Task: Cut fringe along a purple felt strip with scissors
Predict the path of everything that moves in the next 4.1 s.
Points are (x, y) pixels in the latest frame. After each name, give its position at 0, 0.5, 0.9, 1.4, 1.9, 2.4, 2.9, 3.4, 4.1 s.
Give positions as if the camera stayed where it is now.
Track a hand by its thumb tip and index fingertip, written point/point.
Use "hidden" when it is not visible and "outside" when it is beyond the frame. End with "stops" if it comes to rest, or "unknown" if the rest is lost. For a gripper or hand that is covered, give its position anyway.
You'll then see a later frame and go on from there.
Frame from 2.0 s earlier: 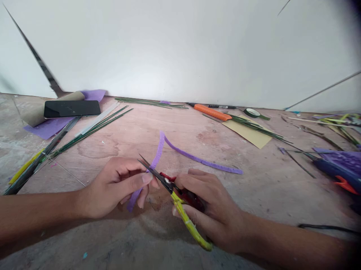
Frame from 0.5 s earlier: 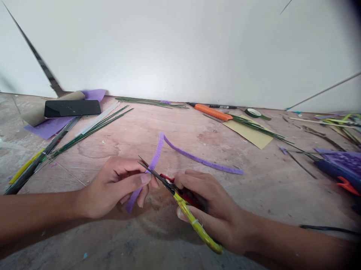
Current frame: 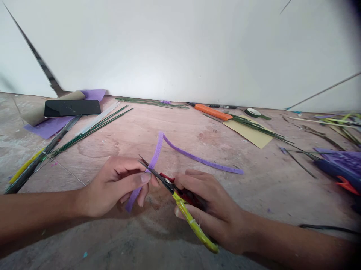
left hand: (151, 173)/(154, 190) (151, 174)/(153, 191) (152, 174)/(152, 191) (148, 168)/(149, 185) (152, 171)/(145, 196) (152, 172)/(155, 192) (151, 171)/(153, 186) (150, 173)/(149, 193) (152, 173)/(154, 189)

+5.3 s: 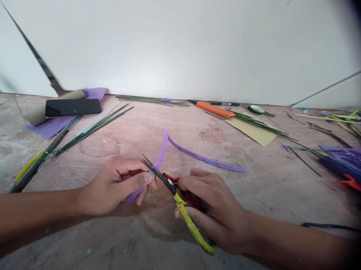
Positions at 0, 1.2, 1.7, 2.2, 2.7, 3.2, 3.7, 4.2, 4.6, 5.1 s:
left hand: (154, 174)/(154, 191) (151, 173)/(152, 187) (153, 173)/(156, 189) (150, 167)/(152, 186) (152, 170)/(153, 189) (154, 170)/(156, 188) (151, 167)/(147, 191) (152, 171)/(146, 197) (152, 170)/(145, 196) (152, 171)/(155, 190)
right hand: (175, 203)/(190, 208) (173, 203)/(186, 207) (173, 199)/(186, 202) (174, 201)/(190, 202) (173, 201)/(187, 204) (174, 202)/(189, 205) (177, 200)/(192, 202) (175, 201)/(192, 204) stops

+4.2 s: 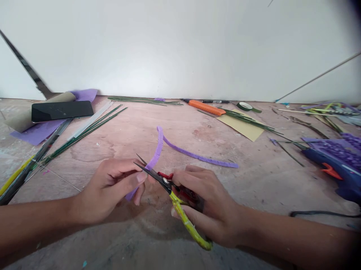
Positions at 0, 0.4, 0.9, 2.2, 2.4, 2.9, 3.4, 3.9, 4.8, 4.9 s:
left hand: (147, 173)/(141, 200) (146, 173)/(141, 199) (147, 174)/(151, 192) (147, 174)/(154, 189) (150, 176)/(154, 198) (145, 170)/(143, 191) (147, 176)/(147, 194) (147, 174)/(154, 191) (147, 171)/(147, 194) (147, 169)/(146, 192)

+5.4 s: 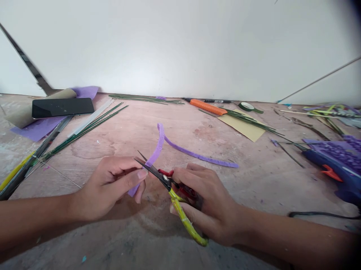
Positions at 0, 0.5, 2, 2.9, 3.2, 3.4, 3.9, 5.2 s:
left hand: (147, 171)/(141, 198) (147, 172)/(142, 197) (149, 172)/(144, 199) (147, 169)/(146, 191) (149, 170)/(146, 196) (148, 170)/(148, 198) (151, 172)/(154, 191) (148, 169)/(144, 199)

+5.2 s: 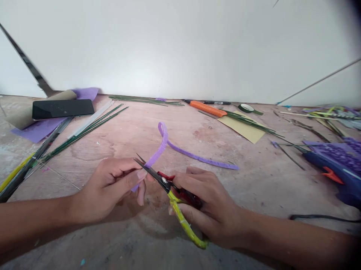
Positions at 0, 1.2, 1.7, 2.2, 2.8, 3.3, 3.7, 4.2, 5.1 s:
left hand: (147, 171)/(143, 201) (148, 169)/(148, 193) (147, 174)/(150, 197) (148, 172)/(153, 188) (146, 170)/(144, 196) (148, 175)/(144, 203) (148, 171)/(145, 198) (146, 171)/(143, 198) (149, 172)/(151, 190)

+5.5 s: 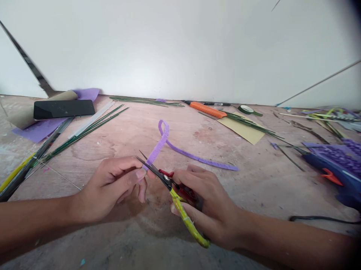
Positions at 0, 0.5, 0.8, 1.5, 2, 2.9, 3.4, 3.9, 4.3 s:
left hand: (147, 169)/(147, 194) (148, 170)/(144, 198) (148, 171)/(145, 197) (148, 172)/(153, 187) (147, 172)/(144, 198) (149, 176)/(149, 200) (149, 172)/(151, 190) (146, 169)/(143, 194) (148, 172)/(143, 199)

